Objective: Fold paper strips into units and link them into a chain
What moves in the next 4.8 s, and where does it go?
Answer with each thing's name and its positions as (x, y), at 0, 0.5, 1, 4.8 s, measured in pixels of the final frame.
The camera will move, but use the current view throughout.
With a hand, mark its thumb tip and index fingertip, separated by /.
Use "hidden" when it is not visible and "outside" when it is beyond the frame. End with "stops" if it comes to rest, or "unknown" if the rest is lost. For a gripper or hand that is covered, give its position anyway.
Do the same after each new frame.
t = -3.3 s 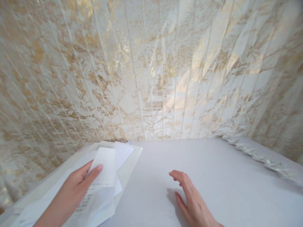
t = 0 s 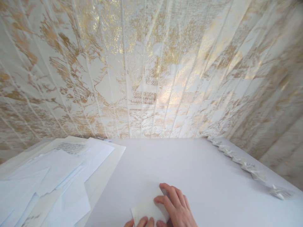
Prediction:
small white paper sheet: (149, 212) (153, 219) (157, 211) (151, 220)
right hand: (155, 223)/(155, 204) (177, 211)/(162, 199) outside/(155, 207) (148, 203)/(146, 203)

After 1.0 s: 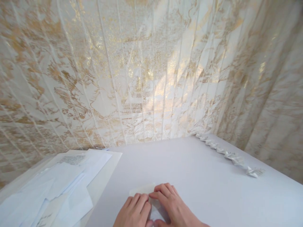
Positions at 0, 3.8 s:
small white paper sheet: (151, 202) (145, 210)
right hand: (157, 226)/(148, 199) (143, 197)/(142, 197)

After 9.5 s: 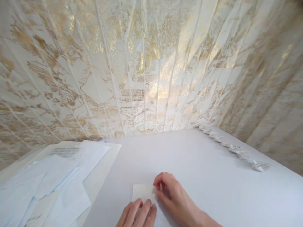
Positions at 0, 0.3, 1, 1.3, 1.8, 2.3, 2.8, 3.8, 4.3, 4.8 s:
right hand: (163, 191)/(157, 187) (156, 207)/(149, 192) (160, 208)/(150, 198) (159, 207)/(149, 201) (155, 213)/(151, 219) (153, 216)/(150, 219) (153, 222)/(146, 218) (152, 218)/(143, 214) (152, 221)/(140, 212) (163, 205)/(149, 211)

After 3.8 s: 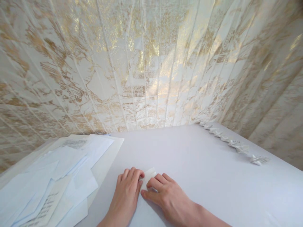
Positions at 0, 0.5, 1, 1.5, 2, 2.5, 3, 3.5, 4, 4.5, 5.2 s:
small white paper sheet: (147, 179) (143, 182) (142, 183) (145, 182) (151, 192) (150, 195) (147, 190) (145, 190) (144, 187) (149, 189) (153, 183)
right hand: (151, 201)/(143, 197) (151, 203)/(141, 196) (161, 190)/(148, 194) (155, 196)/(147, 201) (165, 192)/(150, 187) (159, 200)/(149, 195) (155, 194)/(151, 197) (151, 189)/(152, 191) (146, 193)/(150, 190) (167, 187)/(160, 183) (153, 196)/(152, 181)

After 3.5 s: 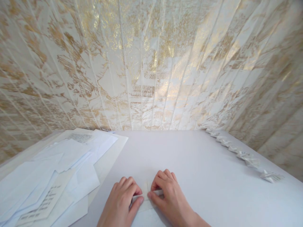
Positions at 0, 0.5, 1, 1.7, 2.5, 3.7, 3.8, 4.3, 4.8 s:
small white paper sheet: (147, 193) (146, 191) (151, 193) (157, 188) (156, 185) (155, 181) stops
left hand: (140, 196)/(139, 202) (137, 196)/(143, 192) (130, 200)/(142, 193) (155, 191)/(152, 191) (147, 193)/(151, 195) (147, 183)/(144, 189) (147, 182)/(144, 189) (146, 181)/(144, 187) (145, 180)/(148, 182)
right hand: (153, 193)/(154, 195) (147, 197)/(152, 194) (170, 193)/(163, 188) (156, 201)/(155, 185) (173, 198)/(162, 193) (163, 180)/(166, 183) (163, 180)/(165, 183) (163, 180)/(165, 183) (155, 192)/(152, 190)

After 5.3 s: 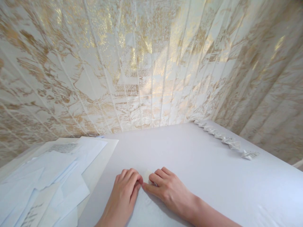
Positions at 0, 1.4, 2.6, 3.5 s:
small white paper sheet: (146, 178) (146, 182) (151, 187) (147, 191)
left hand: (138, 182)/(141, 188) (141, 179)/(145, 182) (146, 183)/(145, 172) (146, 185)/(145, 191)
right hand: (149, 192)/(144, 188) (150, 184)/(147, 182) (153, 179)/(143, 184) (148, 178)/(151, 184)

